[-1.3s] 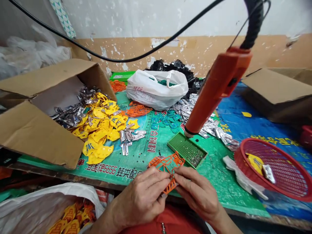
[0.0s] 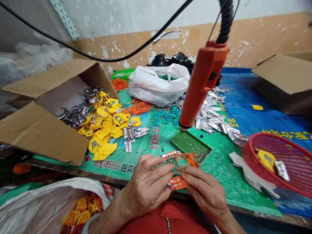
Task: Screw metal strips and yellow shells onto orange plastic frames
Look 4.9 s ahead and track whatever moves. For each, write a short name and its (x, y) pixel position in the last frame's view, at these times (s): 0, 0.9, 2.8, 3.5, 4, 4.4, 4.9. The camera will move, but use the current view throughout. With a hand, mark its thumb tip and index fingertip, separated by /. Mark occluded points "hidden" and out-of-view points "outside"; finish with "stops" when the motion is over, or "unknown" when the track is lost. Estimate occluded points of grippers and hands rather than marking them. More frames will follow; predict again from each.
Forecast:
orange plastic frame with metal strips: (176, 169) (174, 168) (165, 169) (149, 158) (152, 158) (160, 159) (162, 163)
orange electric screwdriver: (201, 84) (201, 84) (201, 84) (201, 84) (201, 84) (201, 84) (207, 80)
green perforated screw tray: (191, 146) (191, 146) (201, 159) (187, 163) (192, 157) stops
left hand: (169, 181)/(176, 177) (171, 179)/(175, 185) (167, 166)/(166, 172) (151, 156)/(149, 152) (154, 155)/(151, 151) (162, 158)/(163, 158) (165, 163)/(167, 164)
right hand: (188, 182)/(181, 177) (179, 182)/(175, 179) (196, 138)/(199, 141) (204, 151)/(208, 158) (210, 151)/(211, 158) (214, 141)/(215, 142) (186, 101)/(191, 88)

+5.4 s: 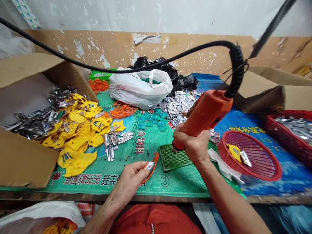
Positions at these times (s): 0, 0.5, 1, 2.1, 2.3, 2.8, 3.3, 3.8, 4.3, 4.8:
orange plastic frame with metal strips: (150, 168) (151, 167) (149, 167) (151, 172) (151, 173) (150, 173) (150, 177) (147, 172) (149, 167) (150, 166)
orange electric screwdriver: (201, 118) (197, 120) (196, 122) (204, 130) (202, 128) (201, 128) (201, 135) (225, 123) (198, 117) (196, 118)
left hand: (153, 168)/(157, 165) (153, 168)/(156, 172) (152, 168)/(154, 168) (156, 169)/(156, 172) (156, 169)/(156, 173) (155, 171)/(154, 176) (157, 174)/(156, 174) (153, 171)/(153, 170) (153, 166)/(155, 166) (152, 166)/(153, 159)
right hand: (174, 132)/(178, 132) (173, 133)/(176, 132) (172, 135)/(176, 133) (165, 149)/(173, 141) (162, 149)/(168, 147) (157, 153)/(162, 152) (151, 159)/(160, 164) (173, 140)/(185, 112) (173, 127)/(177, 125) (172, 127)/(177, 126)

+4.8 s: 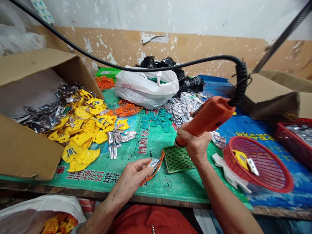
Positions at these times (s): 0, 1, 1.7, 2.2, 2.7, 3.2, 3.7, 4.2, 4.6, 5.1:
orange plastic frame with metal strips: (154, 168) (154, 166) (154, 168) (153, 167) (149, 160) (146, 161) (147, 158) stops
orange electric screwdriver: (205, 121) (204, 121) (203, 121) (213, 118) (205, 120) (205, 121) (205, 121) (205, 121) (212, 120) (205, 122)
left hand: (156, 167)/(156, 160) (154, 165)/(151, 152) (154, 175)/(158, 163) (151, 172)/(153, 176) (145, 164)/(148, 163) (145, 163)/(148, 160) (146, 161)/(148, 158) (147, 162)/(148, 158) (146, 161)/(147, 158) (144, 161)/(146, 160)

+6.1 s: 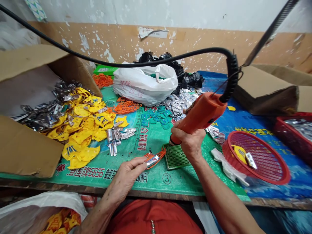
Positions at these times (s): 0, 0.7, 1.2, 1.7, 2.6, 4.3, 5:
orange plastic frame with metal strips: (153, 159) (149, 163) (146, 164) (145, 164) (145, 165) hidden (123, 156)
orange electric screwdriver: (198, 117) (197, 129) (186, 124) (179, 127) (185, 131) (203, 69) (203, 69)
yellow shell with blue markings: (121, 122) (121, 122) (121, 122) (121, 122) (121, 122) (119, 121) (131, 116)
left hand: (151, 163)/(155, 158) (148, 161)/(154, 161) (148, 160)/(153, 160) (148, 160)/(154, 160) (146, 161)/(147, 167) unknown
right hand: (172, 128)/(177, 128) (173, 138)/(186, 118) (157, 144)/(167, 116) (149, 148)/(157, 138) (141, 152)/(149, 150) (119, 130)/(118, 125) (131, 120)/(130, 111)

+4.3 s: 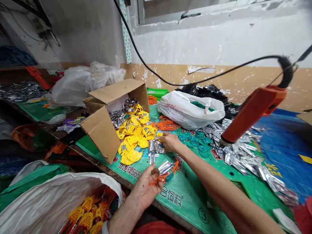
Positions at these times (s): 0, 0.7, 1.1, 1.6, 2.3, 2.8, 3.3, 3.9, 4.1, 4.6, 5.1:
orange plastic frame with metal strips: hidden (164, 168) (183, 178) (183, 179) (189, 190) (192, 201) (190, 185) (196, 193) (204, 187) (195, 182) (198, 184)
yellow shell with blue markings: (159, 135) (174, 134) (188, 162) (187, 165) (187, 171) (195, 179) (194, 165) (205, 183) (217, 186) (218, 190) (217, 192)
right hand: (160, 143)/(159, 139) (177, 138)/(175, 130) (194, 169)/(189, 151) (189, 168)/(186, 159) (187, 171)/(186, 167) (195, 183)/(191, 174) (194, 171)/(192, 157) (201, 195)/(197, 168) (218, 198)/(213, 169) (219, 209)/(214, 175) (213, 210)/(214, 177)

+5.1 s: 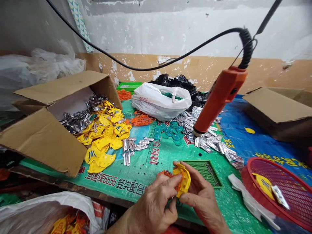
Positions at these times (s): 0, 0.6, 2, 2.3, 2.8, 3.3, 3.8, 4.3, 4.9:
orange plastic frame with metal strips: (166, 177) (162, 175) (158, 205) (158, 211) (157, 214) (157, 209) (162, 207) (163, 209) (163, 206)
orange electric screwdriver: (218, 100) (218, 100) (218, 100) (218, 100) (218, 100) (220, 102) (235, 148) (232, 152) (238, 149)
yellow shell with blue markings: (182, 179) (186, 183) (167, 175) (167, 181) (165, 185) (163, 181) (168, 181) stops
left hand: (170, 197)/(181, 195) (169, 202)/(187, 196) (163, 170)/(172, 177) (167, 180)/(171, 186) (168, 186)/(172, 187) (166, 182)/(167, 183) (172, 181)/(174, 184) stops
right hand: (180, 197)/(182, 165) (181, 204)/(186, 168) (164, 178)/(165, 168) (165, 190)/(164, 171) (179, 190)/(181, 166) (200, 120)/(205, 107) (197, 155)/(205, 159) (196, 159)/(203, 145) (198, 156)/(208, 142)

